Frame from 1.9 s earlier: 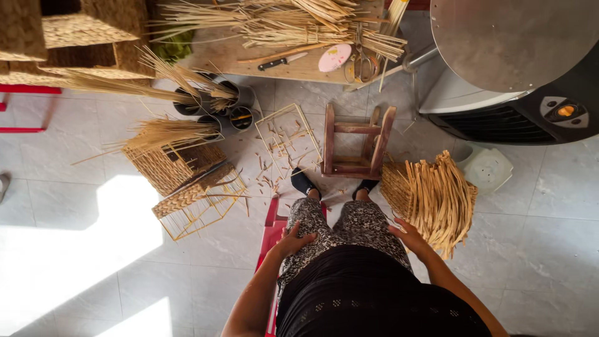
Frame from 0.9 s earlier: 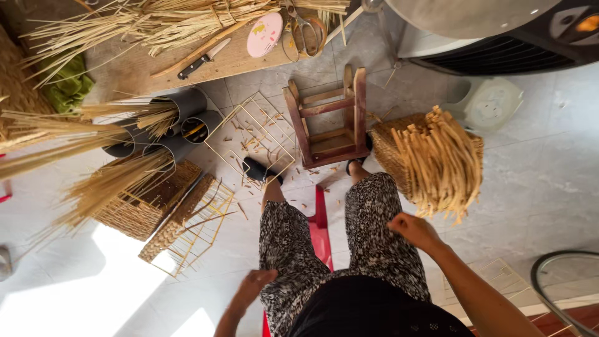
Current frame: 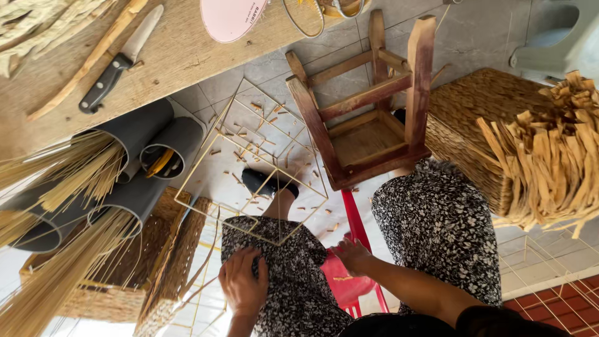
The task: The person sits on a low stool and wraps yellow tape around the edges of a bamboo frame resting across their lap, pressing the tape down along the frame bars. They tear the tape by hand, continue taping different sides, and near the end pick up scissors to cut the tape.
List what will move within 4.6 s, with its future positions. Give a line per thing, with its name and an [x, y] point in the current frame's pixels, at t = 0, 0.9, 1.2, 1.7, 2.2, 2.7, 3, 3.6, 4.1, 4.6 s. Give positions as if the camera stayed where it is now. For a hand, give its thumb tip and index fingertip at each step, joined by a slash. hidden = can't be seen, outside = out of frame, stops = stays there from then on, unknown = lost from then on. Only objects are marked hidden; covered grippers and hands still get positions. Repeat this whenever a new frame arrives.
rectangular open basket frame: [253, 161] [253, 161] [253, 161] [253, 161] [253, 161] [253, 161] [248, 163] [200, 199] [195, 228] [207, 248]
small wooden stool: [363, 112] [363, 112] [363, 112] [354, 111] [354, 129] [355, 122] [356, 119] [351, 104] [322, 126] [325, 152]
red plastic seat: [348, 271] [353, 221] hidden hidden hidden hidden hidden hidden hidden hidden
left hand: [262, 259]/[258, 253] [249, 236]/[246, 231] [250, 227]/[244, 224] [240, 216]/[231, 212] [255, 202]/[223, 191] [247, 201]/[197, 209] [260, 196]/[235, 186] [223, 222]/[203, 211] [213, 255]/[197, 244] [227, 271]/[210, 259]
right hand: [344, 270]/[322, 240] [375, 226]/[371, 219] [334, 203]/[323, 189] [335, 167]/[337, 121] [332, 184]/[342, 143] [344, 179]/[356, 133] [356, 173]/[366, 131] [348, 169]/[346, 134] [321, 188]/[310, 161] [312, 207]/[303, 180]

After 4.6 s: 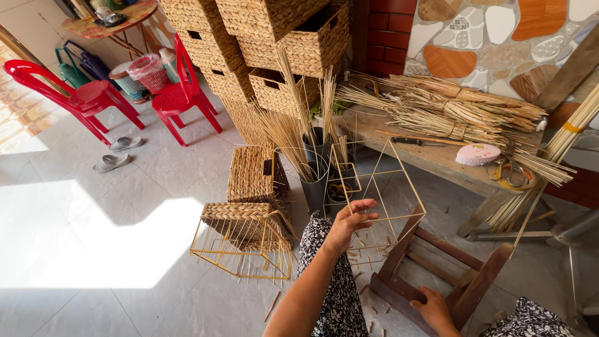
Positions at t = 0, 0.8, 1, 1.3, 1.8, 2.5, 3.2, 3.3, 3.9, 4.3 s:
rectangular open basket frame: [374, 197] [494, 253] [499, 278] [482, 263] [490, 287] [503, 299] [507, 298] [509, 294] [563, 313] [486, 270]
left hand: [366, 212]/[373, 197] [410, 282]/[435, 273] [407, 296]/[431, 291] [403, 297]/[424, 291] [414, 327]/[429, 309] [416, 329]/[431, 317] [373, 277]/[382, 272] [369, 277]/[379, 271] [361, 278]/[367, 266] [363, 242]/[365, 233]
right hand: [398, 290]/[412, 268] [516, 303]/[513, 289] [556, 323]/[548, 309] outside/[530, 312] outside/[494, 327] outside outside outside outside outside

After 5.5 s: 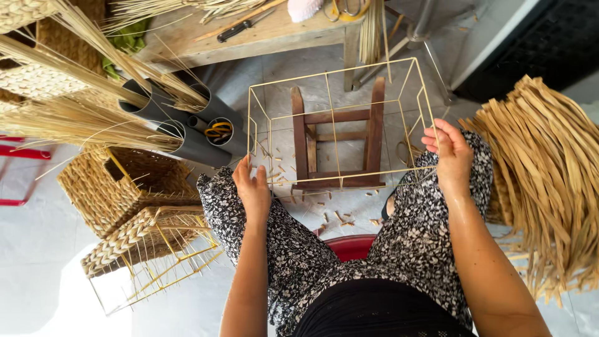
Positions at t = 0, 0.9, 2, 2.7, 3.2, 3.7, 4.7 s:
rectangular open basket frame: [339, 126] [335, 122] [334, 135] [328, 151] [305, 155] [304, 157] [316, 146]
black and white air cooler: [533, 49] [533, 49] [533, 49] [533, 49] [566, 48] [562, 61] [588, 52]
left hand: [262, 168]/[246, 157] [266, 169]/[246, 154] [256, 126]/[261, 125] [247, 137]/[248, 135] [232, 121]/[237, 126] [231, 122]/[235, 132] [243, 125]/[245, 128]
right hand: [439, 129]/[435, 119] [420, 147]/[425, 130] [345, 30]/[356, 9] outside outside outside [551, 102]/[578, 98]

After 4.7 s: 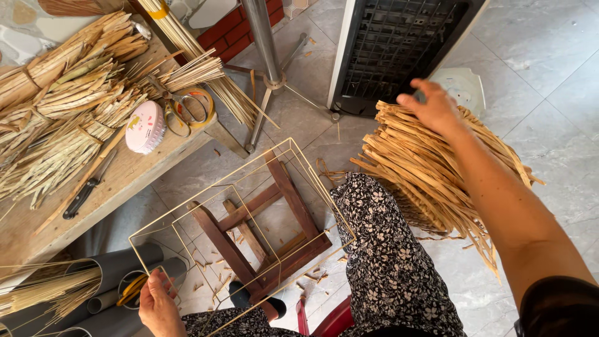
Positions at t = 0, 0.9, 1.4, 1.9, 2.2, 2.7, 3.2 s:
black and white air cooler: [402, 51] [396, 52] stops
right hand: [404, 100]/[418, 85] [454, 16]/[466, 5] unknown

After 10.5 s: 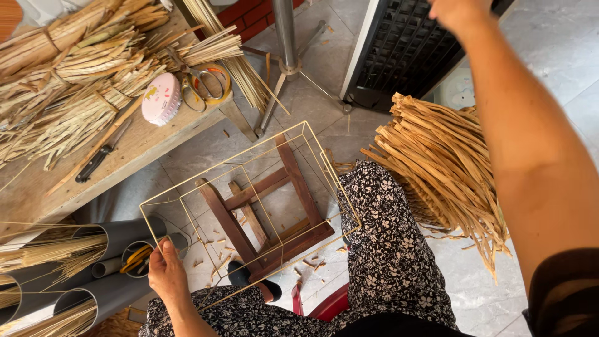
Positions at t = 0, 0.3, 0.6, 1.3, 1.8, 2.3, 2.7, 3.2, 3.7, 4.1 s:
metal scissors: [194, 80] [194, 80] [194, 80] [194, 80] [200, 70] [190, 68] [162, 49] [166, 55] stops
roll of yellow tape: [211, 84] [211, 84] [211, 84] [211, 84] [211, 84] [211, 84] [211, 84] [215, 88] [224, 201] [234, 300]
left hand: [167, 239]/[165, 239] [166, 236]/[160, 235] [149, 240]/[138, 237] [216, 88]/[198, 83] [195, 69]/[186, 68] [178, 75]/[169, 77] [175, 62]/[146, 47] [230, 111]/[223, 102] [221, 218]/[216, 208] [220, 309]/[217, 295]
right hand: [421, 5]/[430, 8] [352, 116]/[345, 103] [332, 136]/[324, 137] [325, 136]/[316, 141] [327, 144]/[319, 148] [327, 147]/[319, 151] [328, 150]/[320, 153] [319, 147]/[312, 150] [333, 145]/[327, 137] [414, 199]/[406, 193]

